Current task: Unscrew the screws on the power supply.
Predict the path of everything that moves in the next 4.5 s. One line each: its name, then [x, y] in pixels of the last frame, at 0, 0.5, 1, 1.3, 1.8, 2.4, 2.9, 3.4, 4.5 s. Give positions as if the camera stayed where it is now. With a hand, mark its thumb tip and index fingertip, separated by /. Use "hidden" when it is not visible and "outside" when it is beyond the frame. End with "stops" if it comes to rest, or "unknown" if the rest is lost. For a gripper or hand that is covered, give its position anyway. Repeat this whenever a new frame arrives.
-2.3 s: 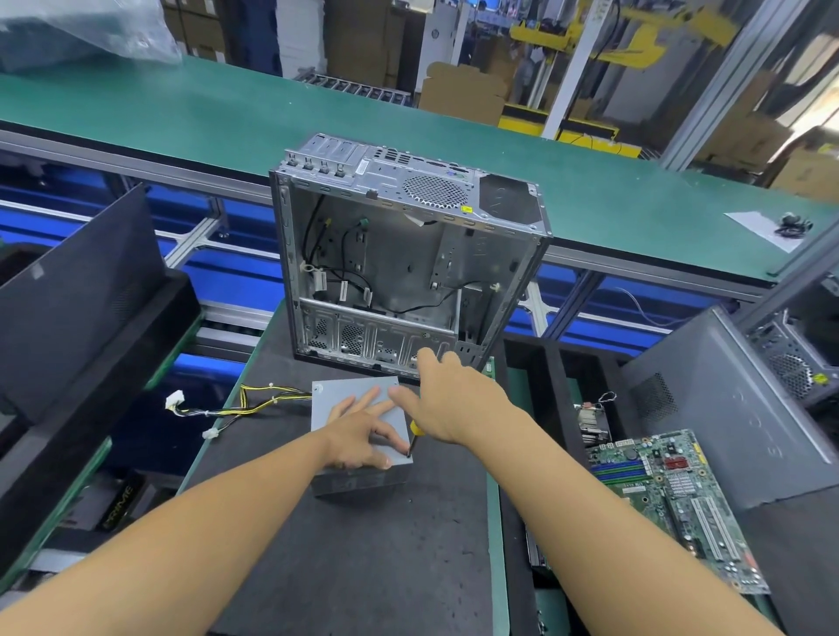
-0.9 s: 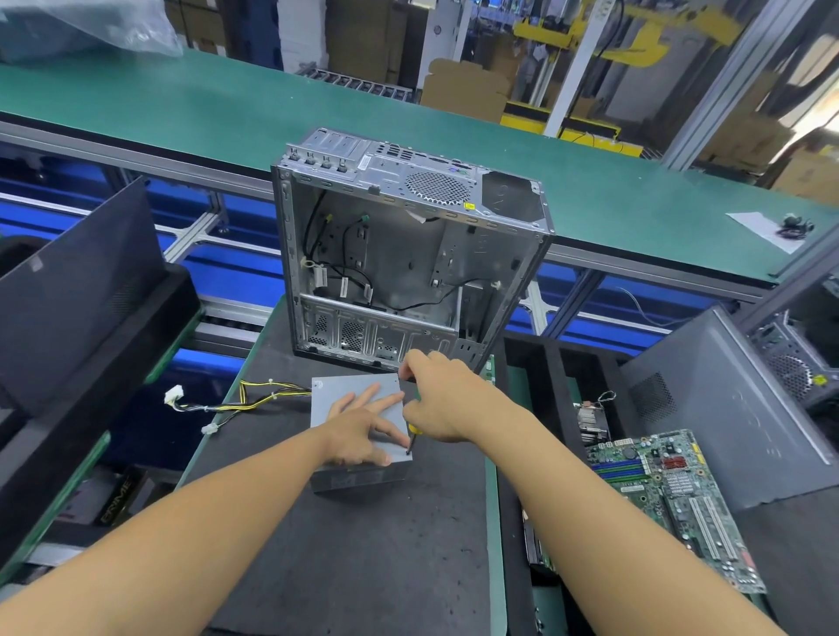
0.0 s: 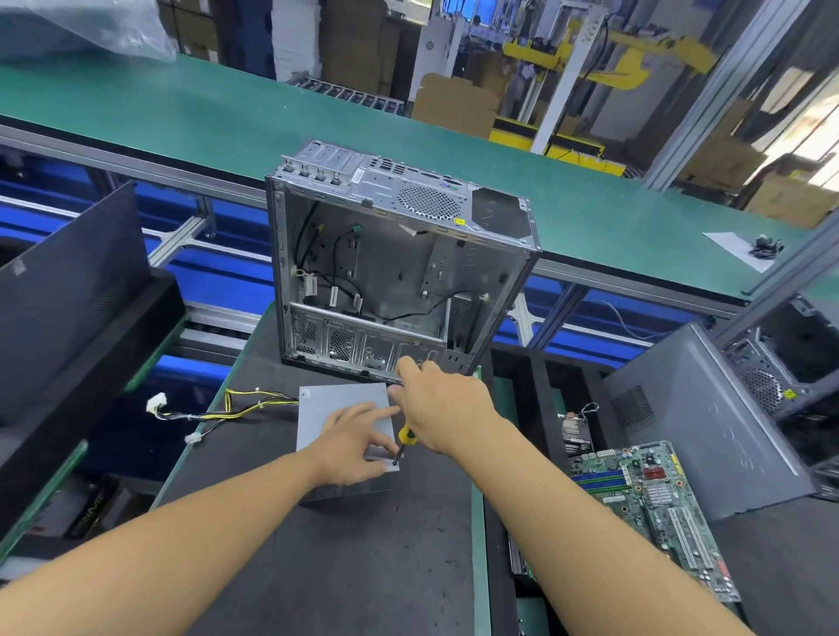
gray metal power supply with cables: [346, 437] [346, 437] [345, 437] [344, 432] [344, 437] [344, 437] [344, 437] [344, 440] [326, 442]
green and yellow screwdriver: [409, 429] [402, 431] [404, 433] [417, 428] [484, 442] [628, 560] [632, 551] [524, 448] [424, 414]
left hand: [387, 465]/[398, 457] [389, 464]/[395, 460] [402, 462]/[394, 453] [403, 451]/[393, 454] [441, 449]/[449, 458] [543, 568]/[551, 582] [562, 559]/[581, 575] [404, 495]/[428, 423] [302, 410]/[325, 372]
right hand: [399, 392]/[410, 377] [387, 392]/[401, 379] [401, 410]/[402, 388] [423, 407]/[410, 392] [486, 419]/[479, 416] [640, 539]/[624, 527] [638, 526]/[633, 515] [512, 423]/[525, 413] [413, 390]/[422, 382]

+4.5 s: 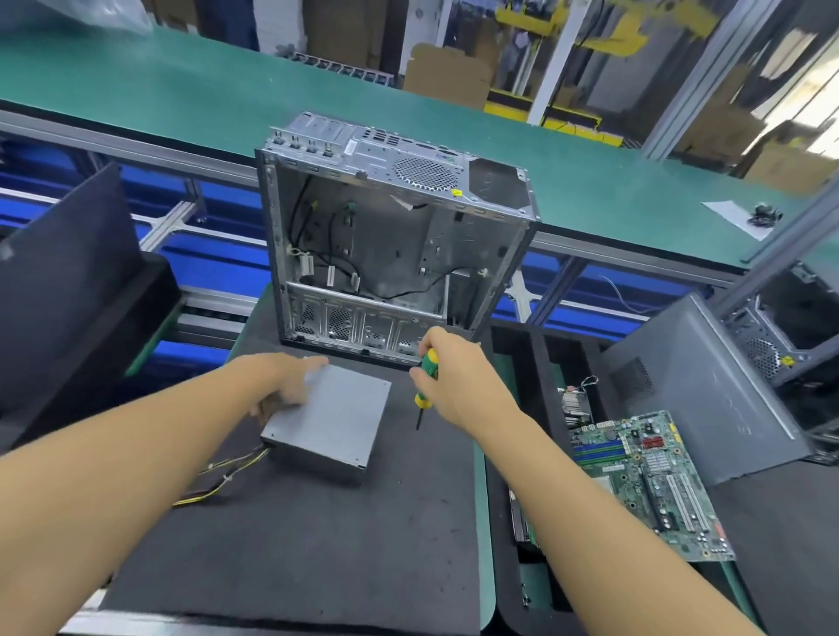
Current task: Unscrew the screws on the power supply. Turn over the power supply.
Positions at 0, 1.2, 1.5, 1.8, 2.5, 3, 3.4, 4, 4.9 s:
gray metal power supply with cables: [328, 420] [329, 425] [319, 424] [314, 424] [326, 415] [320, 425] [316, 426] [306, 426] [306, 429]
green and yellow screwdriver: [425, 387] [384, 404] [384, 423] [384, 434] [354, 429] stops
left hand: [303, 389]/[324, 351] [311, 469]/[347, 385] [299, 468]/[344, 388] [300, 475]/[344, 387] [303, 451]/[349, 376] [295, 400]/[277, 396] [298, 397]/[288, 406] [295, 395]/[264, 400] [296, 403]/[279, 418]
right hand: [413, 364]/[423, 355] [389, 382]/[399, 376] [395, 398]/[413, 397] [403, 390]/[422, 398] [368, 383]/[377, 374] [330, 424]/[355, 413] [326, 415]/[356, 409] [333, 408]/[349, 412] [328, 418]/[336, 436]

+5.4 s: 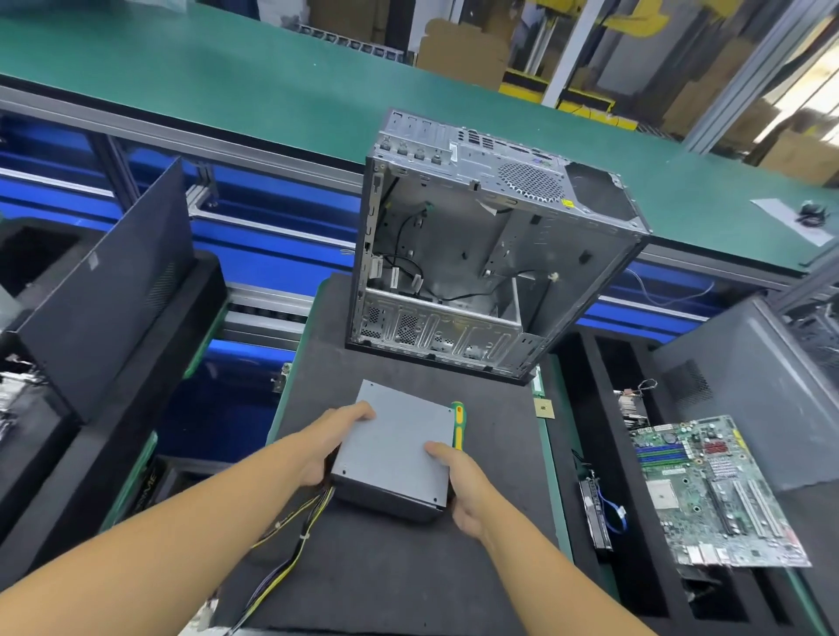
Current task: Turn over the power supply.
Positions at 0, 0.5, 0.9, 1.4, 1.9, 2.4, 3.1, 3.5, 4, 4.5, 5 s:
gray metal power supply with cables: [395, 450] [396, 442] [371, 432] [371, 430] [373, 431] [378, 416] [389, 426] [387, 421] [381, 428] [334, 403] [356, 423]
left hand: [379, 418]/[373, 428] [369, 410]/[357, 453] [325, 415]/[320, 453] [317, 489]/[331, 427] [336, 481]/[339, 411] [348, 446]/[364, 347] [351, 469]/[353, 375] [353, 473]/[354, 392] [351, 473]/[356, 399] [309, 458]/[304, 373] [321, 453]/[331, 367]
right hand: [423, 449]/[416, 446] [454, 405]/[422, 428] [436, 396]/[409, 424] [405, 399]/[416, 393] [406, 400]/[413, 396] [425, 412]/[428, 401] [436, 468]/[419, 466] [392, 442]/[371, 442] [368, 456]/[376, 371] [346, 428]/[372, 347] [377, 468]/[397, 396]

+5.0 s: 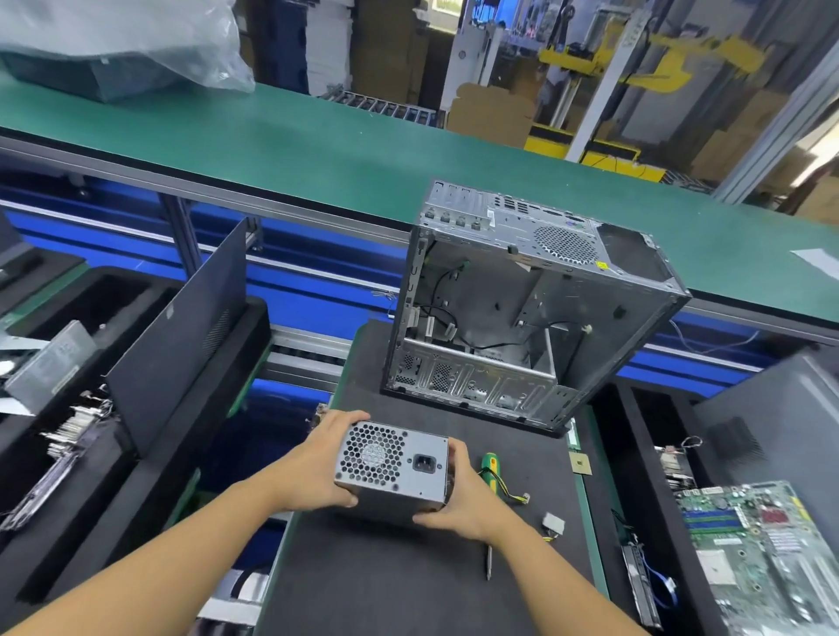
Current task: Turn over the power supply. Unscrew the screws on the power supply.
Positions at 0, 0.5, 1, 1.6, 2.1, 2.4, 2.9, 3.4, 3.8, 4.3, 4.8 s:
gray metal power supply with cables: [393, 472] [395, 477] [389, 487] [398, 504] [403, 512] [411, 534] [439, 507] [438, 515] [441, 532] [453, 550] [453, 551]
green and yellow screwdriver: [490, 498] [490, 498] [490, 498] [490, 498] [490, 498] [490, 498] [504, 467] [523, 484] [622, 490] outside outside
left hand: [360, 502]/[372, 416] [395, 505]/[414, 411] [375, 509]/[421, 438] [382, 525]/[431, 447] [404, 554]/[450, 471] [419, 575]/[464, 487] [452, 545]/[490, 460] [454, 554]/[482, 464] [467, 562]/[482, 467] [505, 563]/[504, 508] [509, 550]/[504, 532]
right hand: [413, 520]/[433, 446] [455, 528]/[458, 457] [470, 502]/[465, 481] [488, 474]/[479, 467] [428, 497]/[412, 501] [444, 493]/[433, 486] [481, 467]/[502, 468] [484, 478]/[504, 469] [530, 419]/[540, 424] [544, 447]/[565, 453] [559, 463]/[581, 467]

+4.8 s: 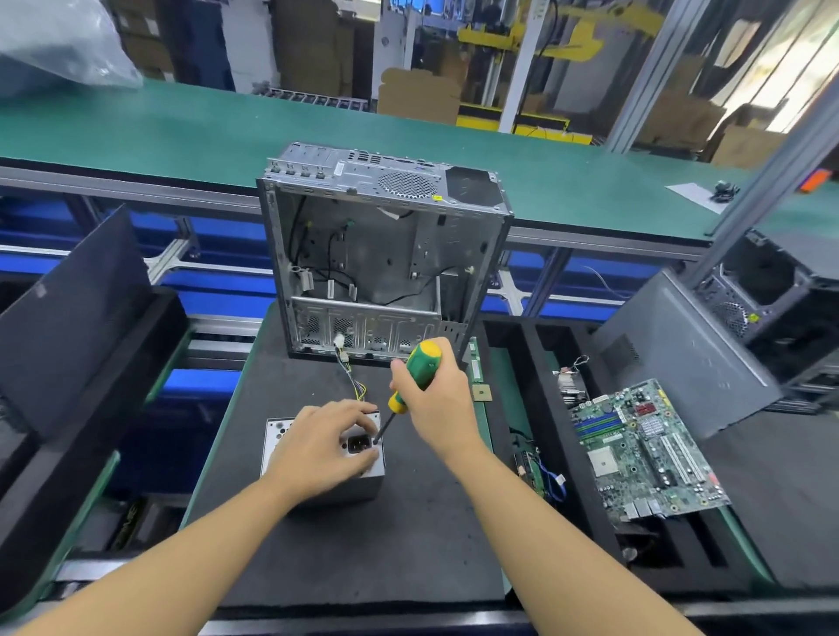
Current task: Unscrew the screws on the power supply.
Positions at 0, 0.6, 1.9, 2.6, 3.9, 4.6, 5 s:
green and yellow screwdriver: [406, 388] [381, 398] [349, 405] [348, 412] stops
left hand: [376, 452]/[372, 438] [370, 452]/[372, 438] [385, 478]/[377, 412] [385, 476]/[377, 413] [383, 479]/[378, 410] [379, 451]/[365, 434] [380, 454]/[372, 418]
right hand: [391, 361]/[411, 362] [348, 379]/[390, 364] [351, 357]/[385, 359] [350, 361]/[387, 361] [353, 360]/[379, 363] [355, 371]/[362, 368] [355, 367]/[378, 364]

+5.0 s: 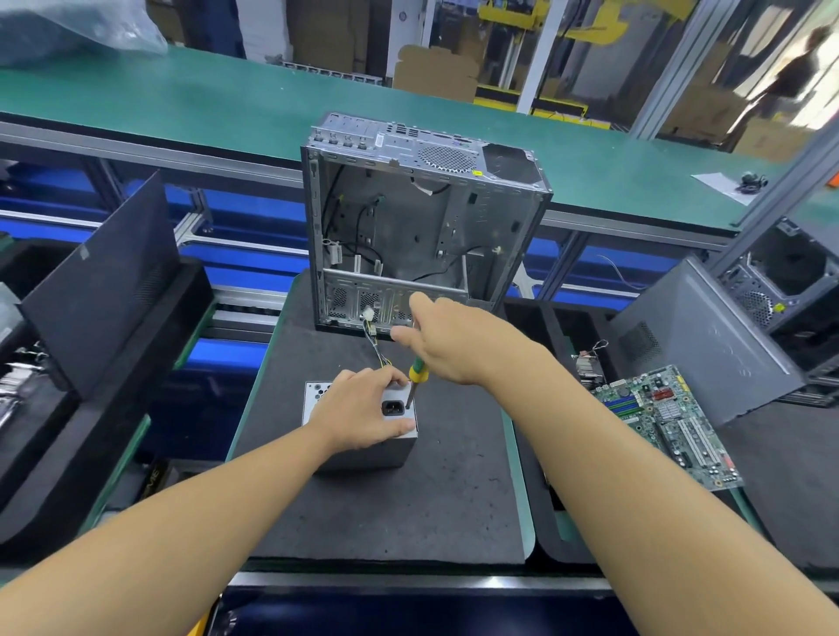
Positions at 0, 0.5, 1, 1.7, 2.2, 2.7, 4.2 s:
left hand: [414, 421]/[405, 387] [412, 418]/[399, 386] [403, 399]/[416, 395] [407, 392]/[413, 404] [406, 405]/[423, 372] [412, 440]/[410, 383] [409, 438]/[396, 394]
right hand: [401, 333]/[423, 332] [416, 362]/[401, 354] [415, 339]/[406, 330] [395, 293]/[447, 314] [425, 314]/[445, 334] [429, 342]/[413, 337] [420, 334]/[430, 324]

